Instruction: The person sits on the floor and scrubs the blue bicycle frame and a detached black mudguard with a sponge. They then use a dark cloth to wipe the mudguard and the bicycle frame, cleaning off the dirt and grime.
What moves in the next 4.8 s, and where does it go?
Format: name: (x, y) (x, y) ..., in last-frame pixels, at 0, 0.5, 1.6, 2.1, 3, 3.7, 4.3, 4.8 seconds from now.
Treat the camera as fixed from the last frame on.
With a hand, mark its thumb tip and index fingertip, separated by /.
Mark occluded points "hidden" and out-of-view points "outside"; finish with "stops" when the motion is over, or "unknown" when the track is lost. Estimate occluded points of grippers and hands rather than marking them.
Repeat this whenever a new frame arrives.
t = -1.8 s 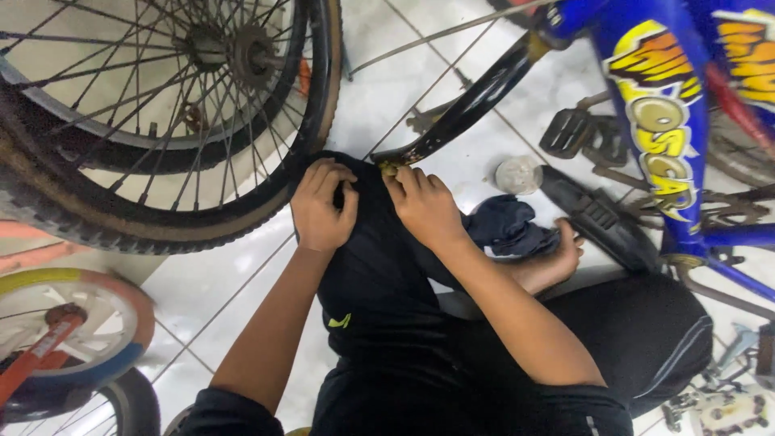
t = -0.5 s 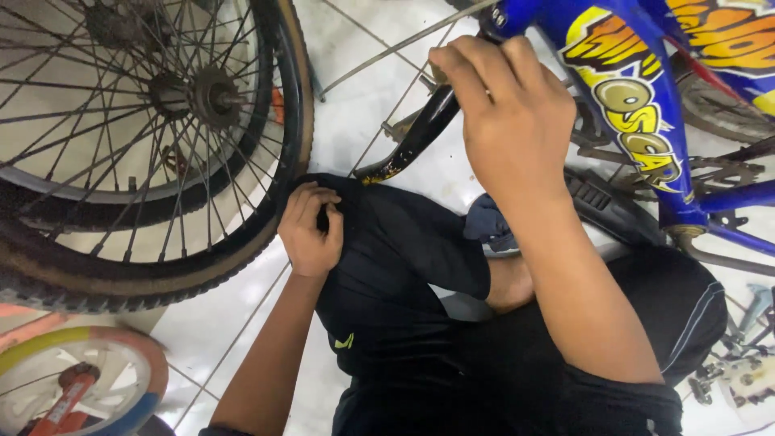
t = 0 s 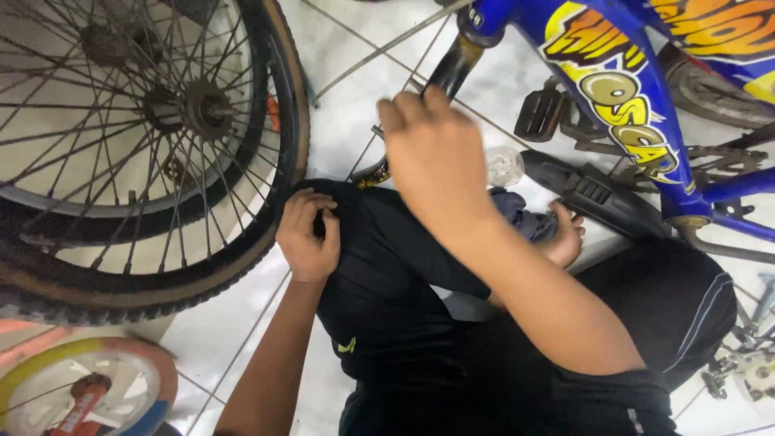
small yellow sponge: hidden hidden (484, 79) (525, 33) (533, 37) (510, 28) (502, 32) (509, 14)
black bicycle front fork: (446, 75) (493, 94) stops
left hand: (331, 213)/(333, 207) (322, 211)/(335, 213) (323, 206)/(333, 210) (342, 201)/(334, 199) (362, 190)/(351, 181) (341, 174)/(335, 173) stops
right hand: (403, 124)/(394, 103) (418, 152)/(401, 148) (486, 87)/(477, 95) (534, 51)/(523, 38) (533, 69)/(534, 53) (518, 48)/(504, 37) (513, 45)/(491, 33) (513, 34)/(504, 15)

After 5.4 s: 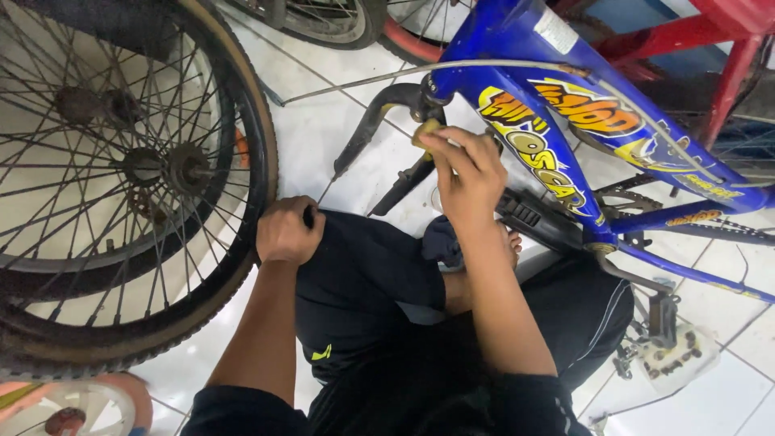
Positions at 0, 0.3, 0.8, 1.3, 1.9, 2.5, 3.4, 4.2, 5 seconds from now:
small yellow sponge: (426, 132) (416, 189) (410, 187) (378, 208) (380, 217) (393, 208) (449, 205) stops
dark blue-grey cloth: (440, 242) (440, 242) (440, 242) (440, 242) (440, 242) (440, 242) (440, 242) (425, 251) (429, 273)
left hand: (314, 208)/(309, 211) (316, 207)/(311, 217) (316, 213)/(311, 216) (317, 215)/(313, 216) (318, 218)/(312, 220) (313, 219)/(312, 221) (309, 221)/(310, 223) (329, 233)/(319, 231) (409, 280)/(406, 284)
right hand: (436, 141)/(423, 139) (424, 194)/(409, 192) (404, 191)/(400, 191) (380, 218)/(371, 213) (383, 226)/(382, 229) (394, 221)/(387, 219) (469, 233)/(478, 217) (439, 271)/(432, 257) (470, 281)/(470, 275)

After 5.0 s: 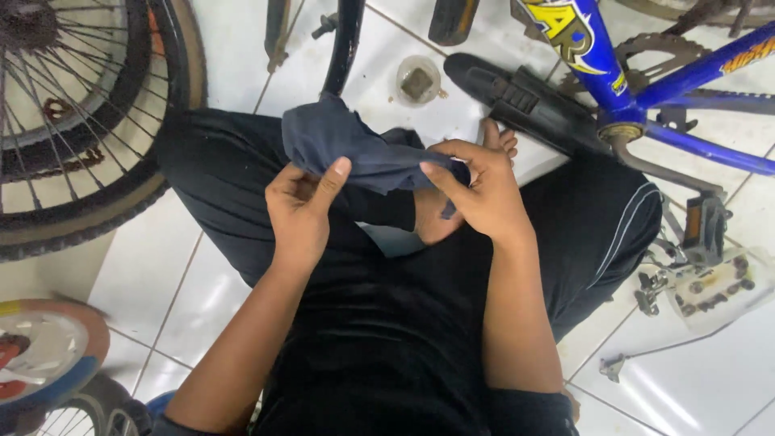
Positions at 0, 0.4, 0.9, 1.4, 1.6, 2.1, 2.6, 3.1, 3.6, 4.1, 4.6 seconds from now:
dark blue-grey cloth: (361, 150) (404, 178) (407, 137) (391, 148) (389, 148) (410, 160) (386, 142) (387, 162) (414, 147) (403, 154) (403, 149)
left hand: (343, 168)/(341, 174) (345, 153)/(361, 145) (355, 170)/(337, 119) (297, 155)/(274, 126) (291, 142)/(276, 121) (334, 165)/(317, 150) (298, 134)/(259, 158) (348, 143)/(335, 166) (381, 173)/(405, 159) (352, 106)/(363, 127) (343, 73)/(363, 65)
right hand: (423, 163)/(424, 155) (501, 145)/(443, 99) (466, 152)/(478, 99) (510, 136)/(523, 95) (523, 132)/(534, 103) (532, 141)/(559, 109) (489, 147)/(505, 122) (429, 146)/(436, 160) (409, 176)/(433, 129) (460, 152)/(443, 147) (427, 182)/(473, 128)

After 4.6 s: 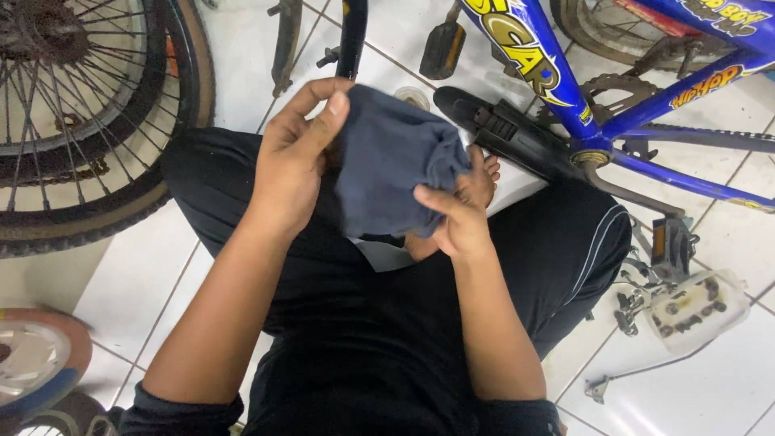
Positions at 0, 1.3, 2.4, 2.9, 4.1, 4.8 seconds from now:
dark blue-grey cloth: (394, 163) (354, 196) (397, 4) outside outside (328, 11)
left hand: (339, 97)/(357, 91) (351, 168)/(345, 163) (292, 149)/(291, 143) (256, 129)/(253, 119) (227, 86)/(222, 96) (227, 99)/(223, 104)
right hand: (417, 194)/(458, 145) (339, 205)/(373, 131) (373, 10)/outside (351, 40)/outside (317, 32)/outside (337, 26)/outside

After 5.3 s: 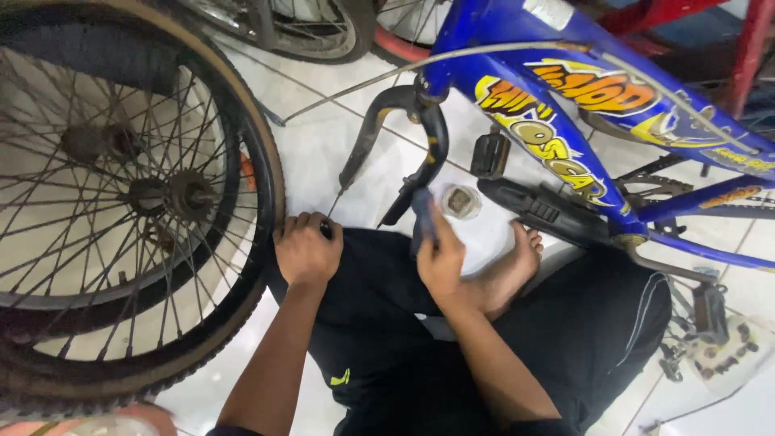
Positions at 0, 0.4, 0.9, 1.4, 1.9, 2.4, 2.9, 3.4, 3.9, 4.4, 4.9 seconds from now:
dark blue-grey cloth: (423, 214) (432, 173) (436, 148) (426, 235) (399, 227) (397, 229) (395, 220) (413, 203) (460, 197) (421, 226) (422, 227)
right hand: (431, 230)/(432, 206) (437, 183)/(425, 160) (451, 167)/(438, 137) (441, 237)/(431, 213) (416, 245)/(391, 224) (411, 248)/(388, 228) (397, 237)/(377, 228) (418, 224)/(423, 193) (464, 204)/(487, 177) (427, 221)/(434, 201) (421, 215)/(428, 198)

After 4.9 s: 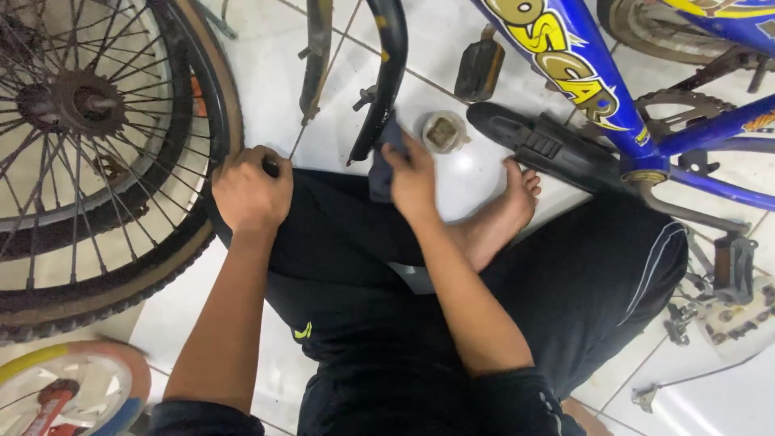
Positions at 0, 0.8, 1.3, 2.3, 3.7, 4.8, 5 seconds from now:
dark blue-grey cloth: (385, 161) (365, 148) (371, 149) (378, 153) (373, 167) (384, 177) (380, 176)
black bicycle front fork: (390, 67) (390, 67) (390, 67) (412, 50) (401, 48) (395, 60) (399, 66)
left hand: (274, 159)/(270, 161) (271, 165)/(269, 167) (274, 162)/(269, 165) (343, 157)/(345, 166) (339, 157)/(344, 163) (329, 155)/(335, 140) (337, 158)/(337, 143)
right hand: (383, 146)/(392, 128) (376, 154)/(379, 125) (384, 153)/(379, 150) (390, 136)/(394, 124) (377, 156)/(384, 148) (398, 156)/(393, 154) (390, 157)/(391, 150)

